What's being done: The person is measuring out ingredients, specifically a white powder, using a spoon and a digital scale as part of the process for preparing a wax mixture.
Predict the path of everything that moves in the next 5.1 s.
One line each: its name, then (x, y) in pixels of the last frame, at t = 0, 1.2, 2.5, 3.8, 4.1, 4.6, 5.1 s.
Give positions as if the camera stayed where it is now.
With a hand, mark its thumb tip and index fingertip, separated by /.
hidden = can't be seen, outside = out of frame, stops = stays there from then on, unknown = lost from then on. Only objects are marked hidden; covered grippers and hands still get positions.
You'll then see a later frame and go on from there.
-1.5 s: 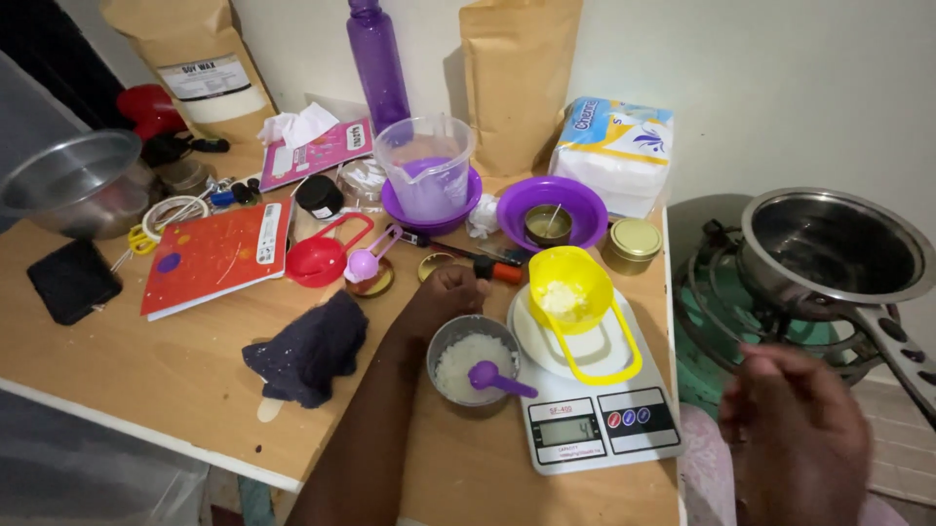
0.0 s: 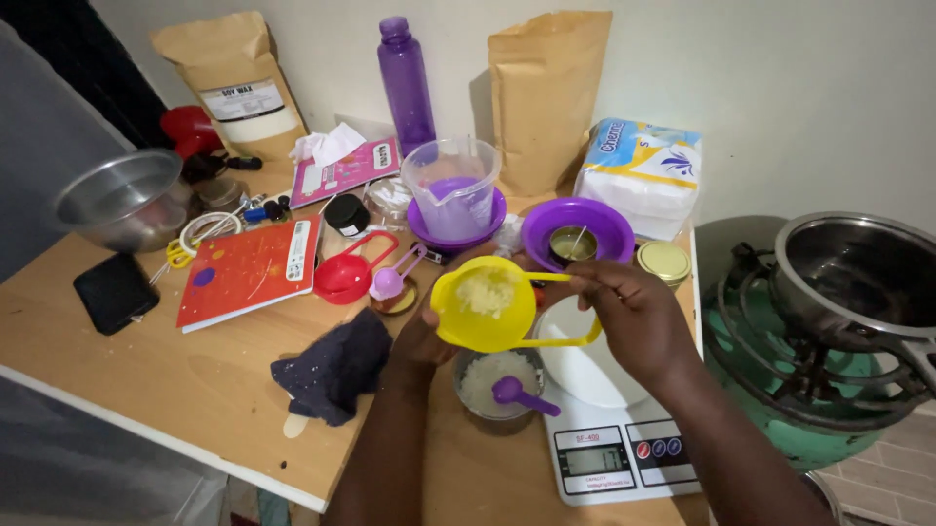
dark purple measuring spoon: (519, 394) (514, 311) (512, 323) (502, 350) (520, 335) (504, 342) (509, 319)
left hand: (434, 326)/(490, 243) (417, 356)/(495, 261) (449, 363)/(508, 260) (451, 392)/(498, 285) (449, 390)/(491, 280) (453, 387)/(493, 279) (445, 374)/(486, 266)
right hand: (590, 277)/(563, 272) (530, 360)/(528, 336) (527, 365)/(525, 352) (539, 375)/(524, 358) (542, 355)/(532, 341) (532, 359)/(517, 344) (527, 345)/(517, 328)

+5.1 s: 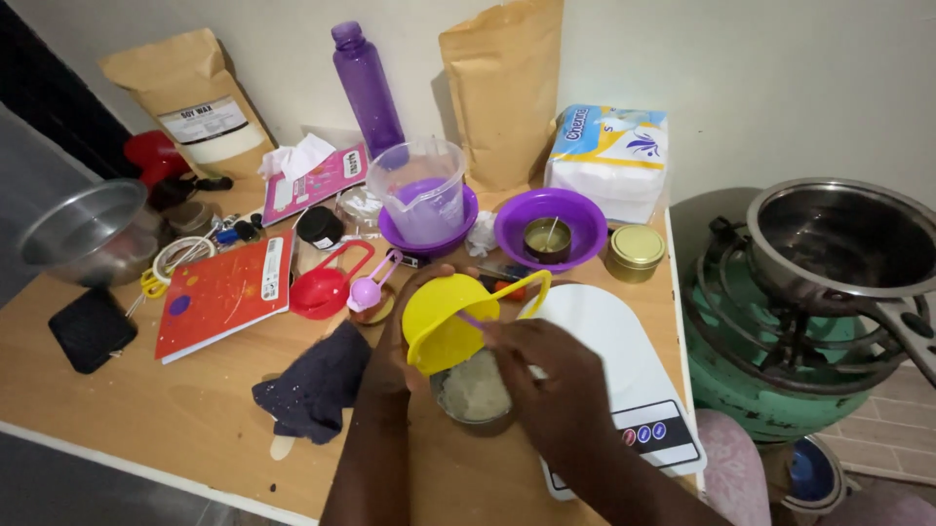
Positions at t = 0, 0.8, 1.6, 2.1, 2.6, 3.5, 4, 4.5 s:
yellow measuring cup: (450, 319) (444, 317) (383, 280) (575, 244) (587, 303) (575, 307) stops
dark purple measuring spoon: (474, 321) (471, 354) (487, 374) stops
left hand: (412, 383)/(447, 270) (408, 384)/(439, 271) (316, 287)/(368, 237) (466, 214)/(530, 219) (518, 418)/(519, 409) (348, 301)/(372, 314) (416, 288)/(434, 321) (409, 282)/(417, 323)
right hand: (492, 346)/(482, 330) (515, 363)/(502, 354) (564, 342)/(551, 327) (730, 256)/(696, 252) (692, 326)/(671, 328) (694, 427)/(676, 412) (644, 453)/(629, 428) (629, 452)/(623, 434)

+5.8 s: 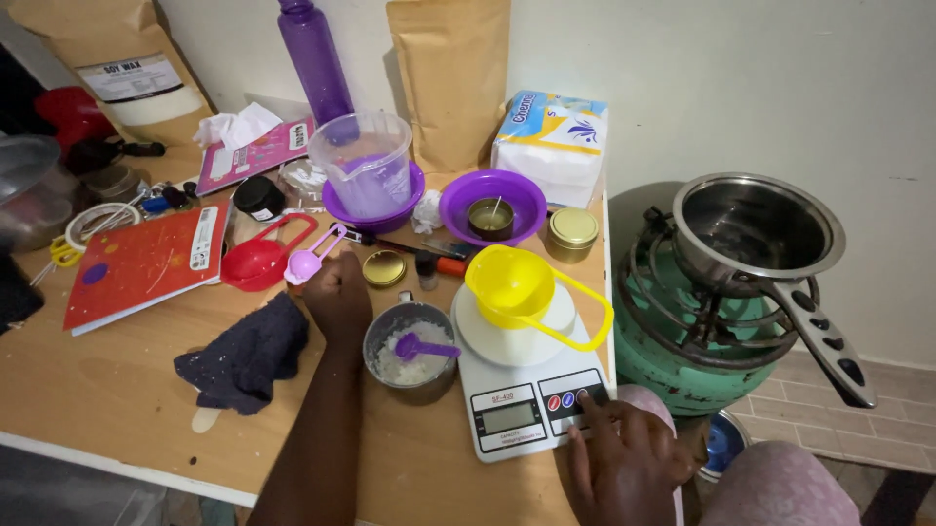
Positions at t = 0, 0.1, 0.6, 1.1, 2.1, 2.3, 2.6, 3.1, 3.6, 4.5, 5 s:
dark purple measuring spoon: (420, 348) (420, 348) (420, 348) (420, 348) (412, 351) (414, 323) (429, 329) (429, 335) (425, 322) (424, 316) (423, 348)
left hand: (345, 252)/(343, 297) (344, 255)/(343, 295) (336, 258)/(337, 297) (340, 258)/(341, 299) (343, 256)/(348, 295) (342, 256)/(346, 296) (369, 253)/(386, 276) (422, 283)/(400, 301) (400, 264)/(389, 273) (405, 266)/(398, 275) (409, 266)/(388, 288)
right hand: (571, 436)/(584, 396) (566, 431)/(580, 398) (573, 419)/(580, 424) (577, 427)/(572, 410) (435, 357)/(445, 350) (438, 337)/(439, 337) (430, 335)/(436, 342) (436, 348)/(435, 336) (435, 354)/(431, 346) (445, 352)/(422, 326) (444, 346)/(434, 348)

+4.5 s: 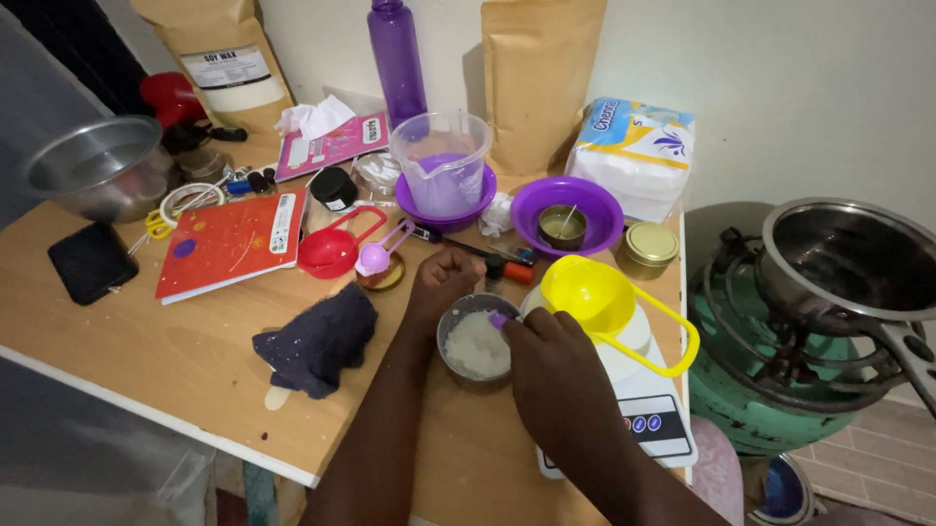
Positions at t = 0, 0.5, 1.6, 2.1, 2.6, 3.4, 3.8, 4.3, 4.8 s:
dark purple measuring spoon: (500, 321) (493, 353) (502, 352) (501, 354) (503, 357) (544, 317) (616, 290) stops
left hand: (481, 268)/(473, 277) (485, 269)/(462, 289) (489, 276)/(465, 295) stops
right hand: (521, 360)/(500, 331) (519, 354)/(507, 354) (526, 337)/(531, 368) (523, 340)/(526, 369) (529, 340)/(535, 371) (592, 305)/(578, 326) (666, 287)/(650, 298) (664, 282)/(647, 290) (647, 284)/(635, 279)

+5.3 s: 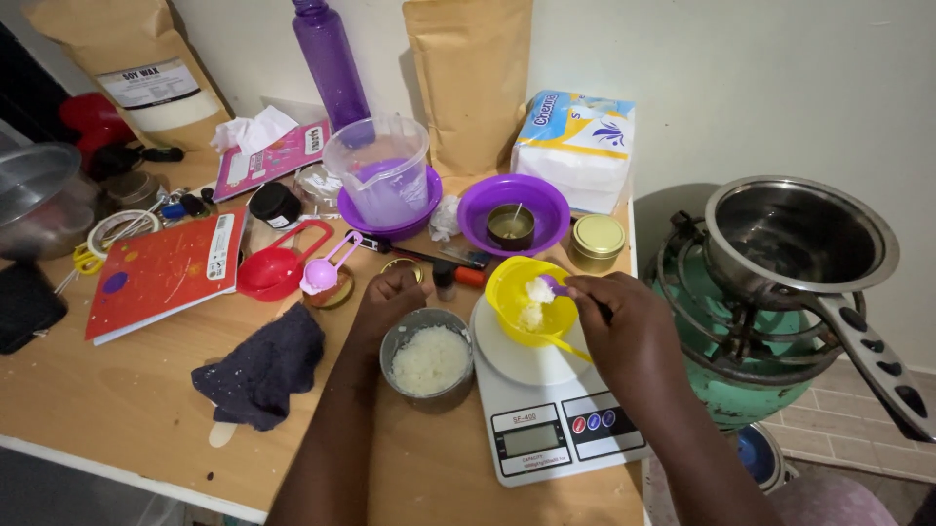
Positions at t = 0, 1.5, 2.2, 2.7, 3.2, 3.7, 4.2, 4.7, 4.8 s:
yellow measuring cup: (532, 301) (532, 301) (532, 301) (532, 297) (463, 285) (426, 304) (424, 321) (418, 333) (421, 333)
dark purple measuring spoon: (554, 288) (549, 282) (425, 376) stops
left hand: (436, 285)/(416, 307) (434, 286)/(413, 306) (432, 284)/(408, 303) (435, 282)/(410, 302) (397, 255)/(419, 293) (367, 252)/(423, 258) (373, 252)/(412, 304) stops
right hand: (576, 287)/(563, 280) (581, 300)/(574, 281) (512, 344)/(509, 327) (620, 318)/(607, 341) (562, 320)/(545, 321) (517, 334)/(503, 315) (510, 350)/(496, 335) (515, 362)/(497, 352) (517, 361)/(498, 354)

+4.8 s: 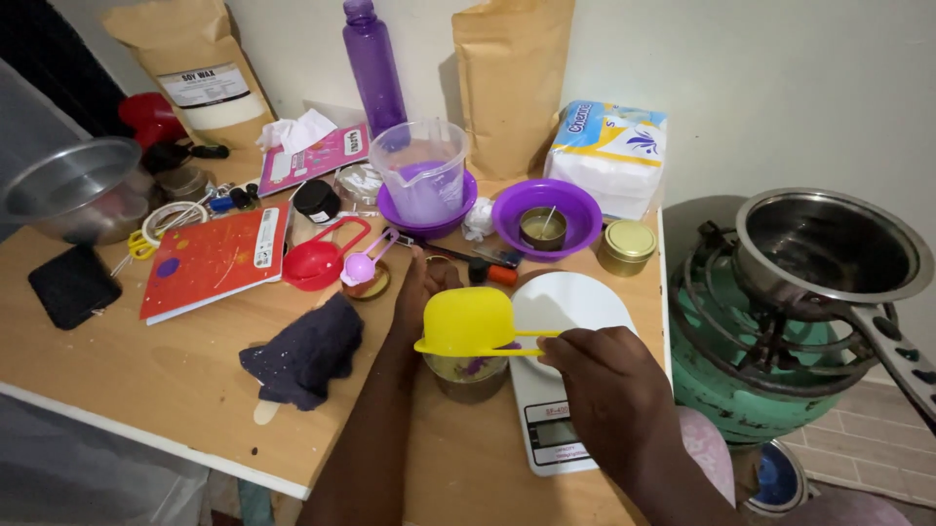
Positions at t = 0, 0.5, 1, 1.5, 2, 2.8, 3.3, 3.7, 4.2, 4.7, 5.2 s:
yellow measuring cup: (468, 323) (466, 321) (468, 319) (462, 327) (466, 302) (570, 289) stops
left hand: (419, 247)/(447, 301) (417, 247)/(444, 299) (420, 248)/(441, 299) (419, 246)/(443, 295) (418, 248)/(481, 265) (443, 255)/(434, 303) (430, 254)/(421, 296) (431, 252)/(423, 294) stops
right hand: (559, 353)/(542, 345) (557, 358)/(540, 348) (557, 363)/(536, 351) (554, 366)/(538, 350) (569, 350)/(559, 345) (656, 332)/(642, 328) (687, 338)/(668, 332) (615, 443)/(608, 416) (593, 445)/(612, 456) (663, 406)/(636, 408) (686, 398)/(659, 401)

